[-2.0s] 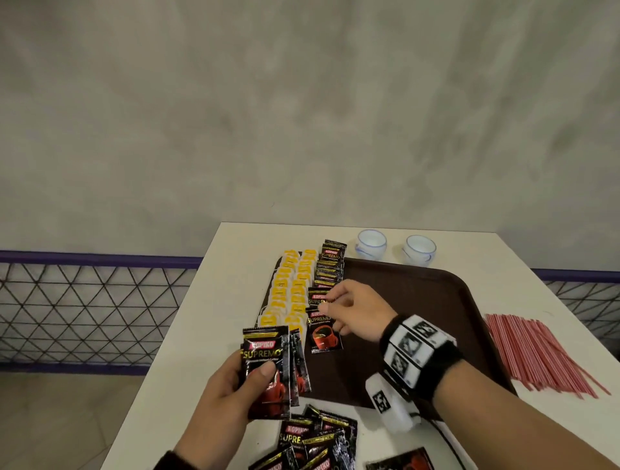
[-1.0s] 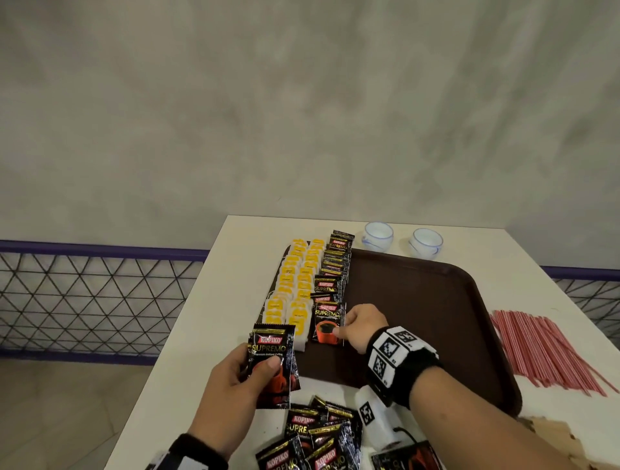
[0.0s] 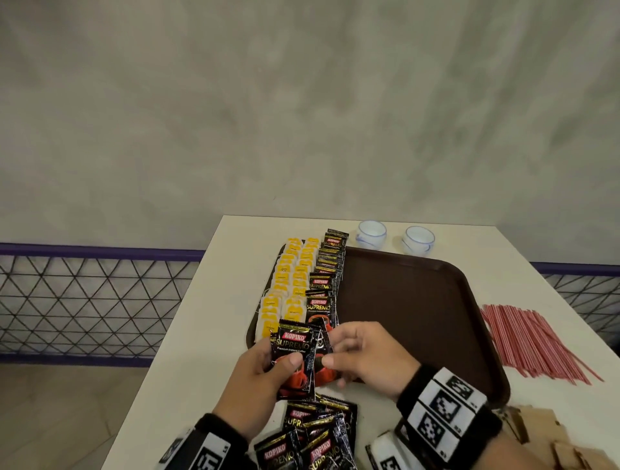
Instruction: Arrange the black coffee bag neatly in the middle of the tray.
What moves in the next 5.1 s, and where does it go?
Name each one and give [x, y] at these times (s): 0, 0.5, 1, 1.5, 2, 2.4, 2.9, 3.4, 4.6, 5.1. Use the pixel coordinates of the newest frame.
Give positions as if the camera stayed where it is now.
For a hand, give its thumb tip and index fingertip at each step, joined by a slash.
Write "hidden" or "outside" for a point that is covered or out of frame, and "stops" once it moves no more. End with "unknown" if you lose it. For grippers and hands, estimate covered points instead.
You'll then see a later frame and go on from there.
stack of black coffee sachets: [294, 359] [261, 358] [283, 360] [277, 357] [295, 352] [313, 336] [323, 339] [327, 337] [319, 338] [320, 345]
black coffee sachet: [324, 355] [325, 325] [316, 325] [316, 325] hidden hidden hidden hidden hidden hidden
black coffee sachet: hidden hidden hidden [334, 331] [321, 326] hidden hidden hidden hidden hidden
left hand: [297, 356]/[304, 342] [263, 351]/[272, 342] [286, 358]/[296, 350] [279, 360]/[281, 352] [295, 356]/[297, 351] [313, 336]/[315, 327] [339, 355]/[333, 343] [342, 354]/[318, 326] [329, 351]/[312, 318] [314, 353]/[304, 329]
right hand: [324, 362]/[325, 349] [332, 332]/[337, 326] [316, 326]/[325, 329] [345, 330]/[348, 323] [330, 324]/[336, 322] [342, 311]/[333, 316] [332, 345]/[339, 335] [345, 346]/[344, 335] [331, 345]/[334, 329] [368, 358]/[368, 337]

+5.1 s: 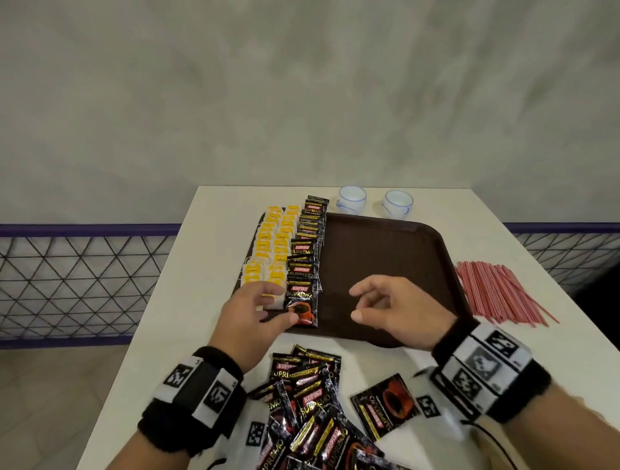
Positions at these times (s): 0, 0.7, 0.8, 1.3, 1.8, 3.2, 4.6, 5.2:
black coffee sachet: [385, 405] [384, 403] [382, 365] [303, 293] [300, 333] stops
pair of black coffee sachets: hidden hidden hidden hidden hidden outside [413, 469] [388, 462]
left hand: [296, 313]/[286, 291] [320, 413]/[315, 380] [302, 395]/[297, 371] [296, 312]/[288, 280] [277, 321]/[279, 304] outside/[368, 449] outside outside
right hand: [349, 314]/[348, 295] [395, 400]/[394, 392] [393, 372]/[393, 370] [308, 308]/[314, 303] [325, 308]/[333, 293] outside outside/[407, 454] outside/[379, 446]

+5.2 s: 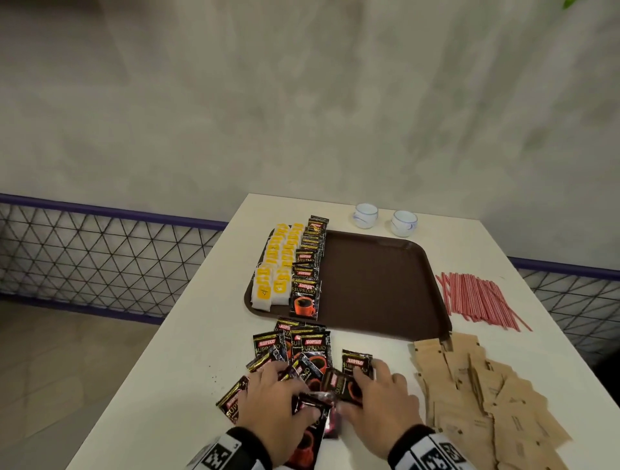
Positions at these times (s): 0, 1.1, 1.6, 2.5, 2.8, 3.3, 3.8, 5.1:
pair of black coffee sachets: [351, 378] hidden hidden hidden hidden hidden [335, 239] hidden
bunch of black coffee sachets: [306, 431] hidden hidden hidden hidden hidden hidden [280, 274]

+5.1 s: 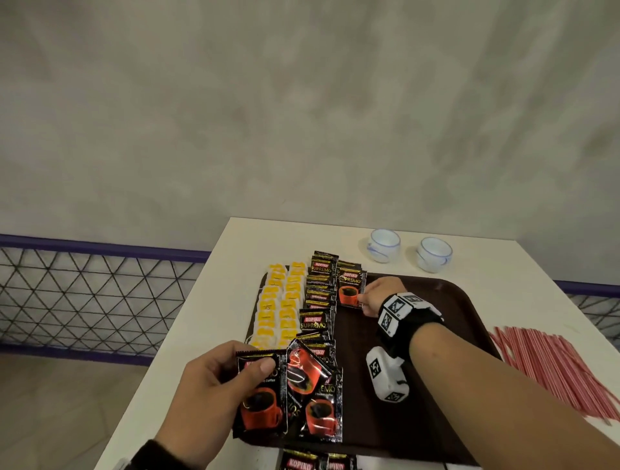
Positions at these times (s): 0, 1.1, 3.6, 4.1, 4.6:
bunch of black coffee sachets: [283, 390] [320, 391] hidden hidden hidden
black coffee sachet: hidden hidden [378, 320] [354, 309] [351, 312]
left hand: [269, 368]/[271, 365] [326, 358]/[321, 352] unknown
right hand: [359, 297]/[362, 292] [354, 369]/[342, 359] [385, 321]/[393, 314] [358, 307]/[369, 303] [365, 305]/[376, 301]

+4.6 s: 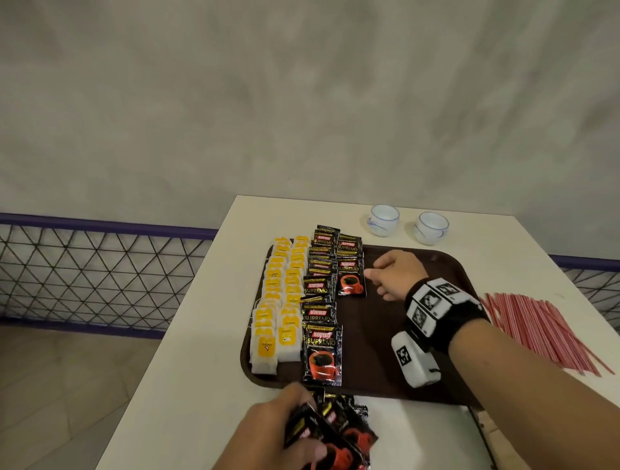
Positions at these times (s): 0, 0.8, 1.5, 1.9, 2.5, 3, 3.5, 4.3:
bunch of black coffee sachets: [329, 436] [302, 398] [287, 397] [320, 386] [325, 403] [282, 373] [279, 376] [270, 382]
black coffee sachet: hidden [395, 294] [349, 283] [350, 284] [350, 284] [350, 284] [350, 284] hidden
black coffee sachet: hidden hidden hidden hidden [372, 389] [403, 306] [379, 288] [354, 284]
left hand: [329, 440]/[323, 414] [304, 410]/[317, 382] [286, 392]/[293, 369] [324, 411]/[312, 376] [352, 445]/[319, 369] [290, 364]/[283, 350] [278, 358]/[277, 340] [279, 360]/[269, 342]
right hand: [364, 271]/[374, 268] [402, 302]/[406, 296] [353, 282]/[365, 287] [338, 368]/[330, 373] [358, 439]/[348, 372] [401, 301]/[400, 282] [372, 282]/[368, 286] [356, 286]/[355, 284]

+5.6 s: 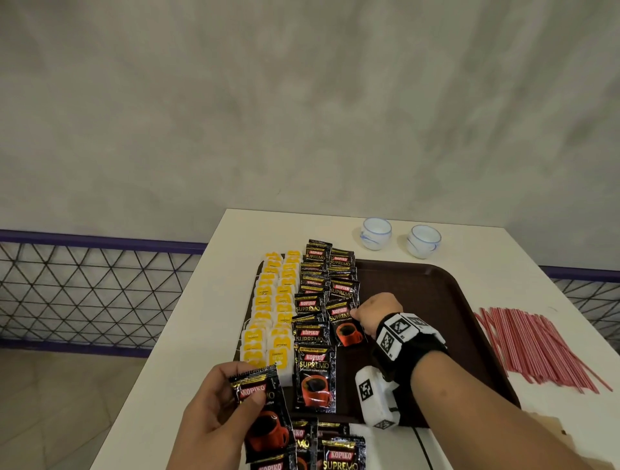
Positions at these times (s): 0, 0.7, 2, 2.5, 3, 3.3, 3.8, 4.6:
bunch of black coffee sachets: [262, 412] [286, 394] [348, 332] [348, 332] [348, 332] [348, 332] hidden hidden
black coffee sachet: [345, 324] [344, 314] [342, 299] hidden hidden hidden hidden hidden
few black coffee sachets: [341, 455] [341, 455] [341, 455] [343, 464] [357, 450] [396, 400] [366, 339] [353, 343]
left hand: [263, 396]/[260, 376] [284, 377]/[282, 363] outside/[235, 462] outside/[280, 429] outside/[287, 467] outside outside outside
right hand: [349, 310]/[362, 318] [354, 295]/[358, 306] [363, 314]/[369, 312] outside/[367, 454] outside/[364, 463] [412, 433]/[406, 411] [370, 341]/[370, 334] [357, 348]/[364, 330]

